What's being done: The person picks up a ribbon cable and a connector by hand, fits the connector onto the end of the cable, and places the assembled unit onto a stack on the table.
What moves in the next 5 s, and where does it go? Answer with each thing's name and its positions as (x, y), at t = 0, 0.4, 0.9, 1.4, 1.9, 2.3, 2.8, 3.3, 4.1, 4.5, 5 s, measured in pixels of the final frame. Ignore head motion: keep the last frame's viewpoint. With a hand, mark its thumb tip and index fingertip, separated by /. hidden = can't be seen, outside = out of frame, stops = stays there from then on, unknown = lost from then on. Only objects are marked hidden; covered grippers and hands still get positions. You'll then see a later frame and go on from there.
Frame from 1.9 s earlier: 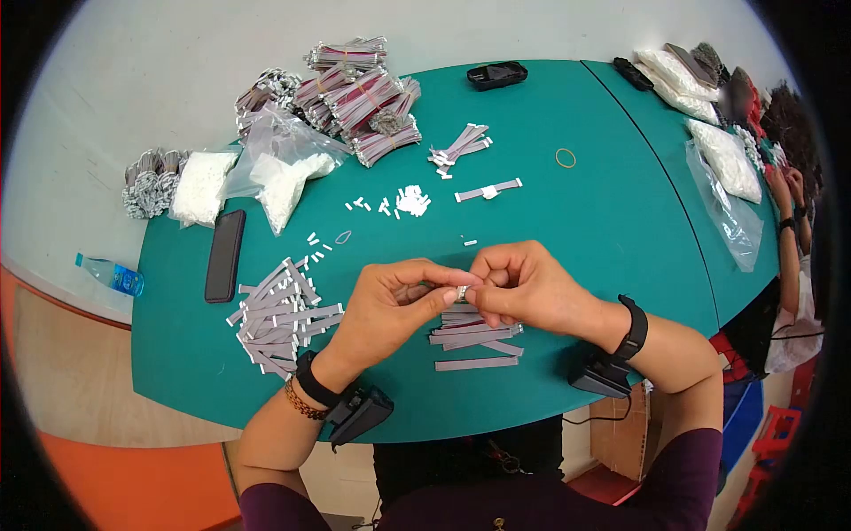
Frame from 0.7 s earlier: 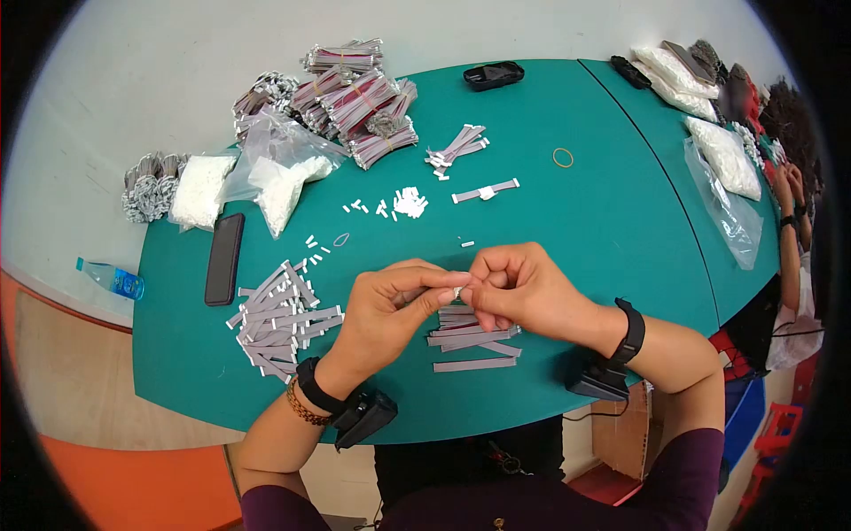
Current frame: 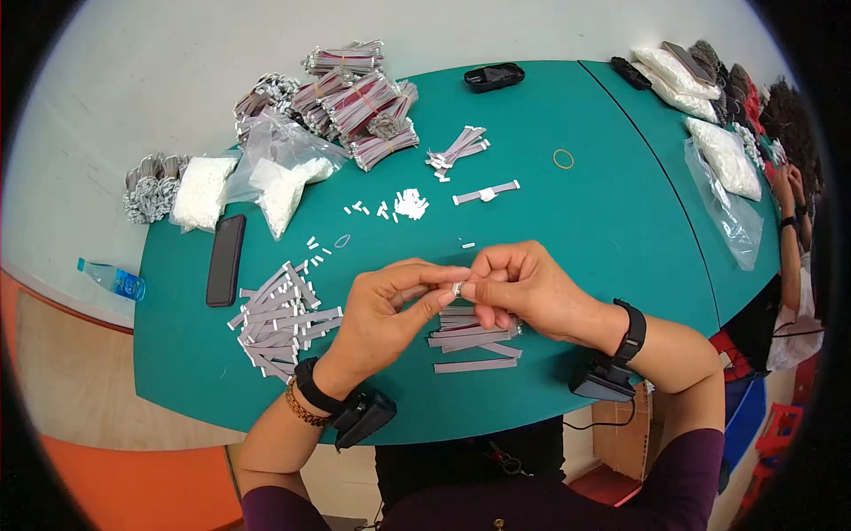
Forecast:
small white connector: (456, 288) (456, 289) (457, 289) (459, 288) (459, 292) (458, 290) (433, 275) hidden hidden hidden hidden
right hand: (467, 288)/(476, 301) (465, 287)/(473, 301) (467, 288)/(475, 302) (469, 293)/(475, 305) (469, 299)/(478, 310) (466, 297)/(475, 308) (468, 284)/(474, 298) (470, 274)/(469, 287) (465, 282)/(464, 289) (463, 285)/(460, 289) (458, 284)/(453, 293)

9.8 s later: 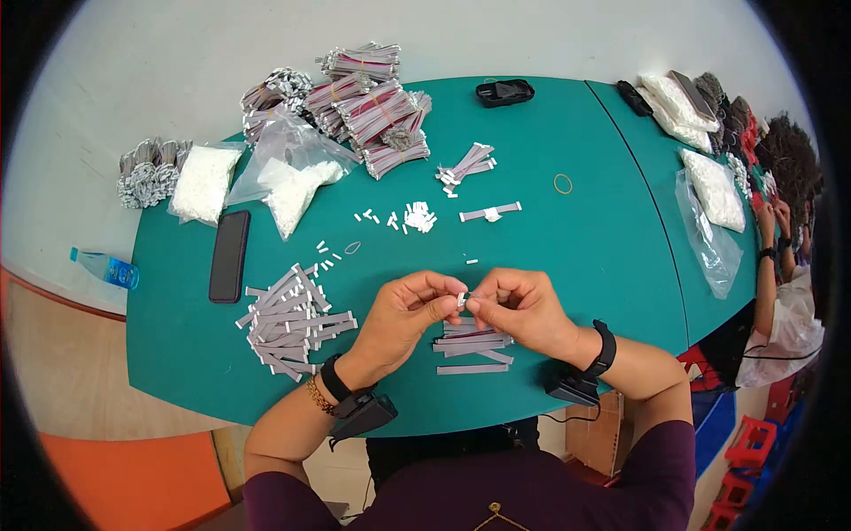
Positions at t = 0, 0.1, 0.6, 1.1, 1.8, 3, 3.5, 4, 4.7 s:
grey ribbon cable: (468, 301) (469, 301) (469, 302) (472, 302) (473, 311) (467, 312) stops

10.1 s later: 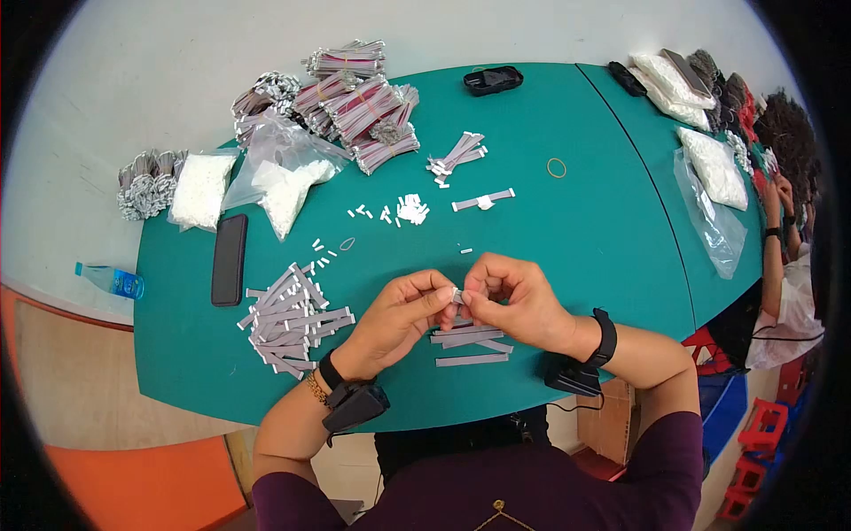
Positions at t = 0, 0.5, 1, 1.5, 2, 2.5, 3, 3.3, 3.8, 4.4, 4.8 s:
grey ribbon cable: (461, 305) (462, 305) (461, 306) (461, 307) (461, 310) (457, 310) (455, 310) (456, 305) (455, 298) (479, 257) (490, 277)
small white connector: (457, 295) (457, 295) (458, 294) (460, 295) (461, 298) (458, 297) (455, 296) (454, 294) (452, 294) (459, 288) (503, 314)
left hand: (447, 290)/(457, 300) (448, 291)/(454, 302) (453, 293)/(454, 301) (455, 295)/(453, 303) (455, 297)/(455, 305) (455, 300)/(451, 306) (453, 299)/(448, 307) (452, 294)/(447, 303) (446, 287)/(446, 293) (458, 293)/(458, 288) (457, 270)/(458, 255)
right hand: (465, 298)/(472, 299) (465, 297)/(473, 299) (465, 296)/(475, 300) (466, 298)/(477, 301) (468, 303)/(475, 302) (464, 301)/(469, 304) (464, 301)/(467, 306) (462, 297)/(466, 300) (461, 298)/(469, 310) (496, 240)/(497, 250) (488, 263)/(479, 267)

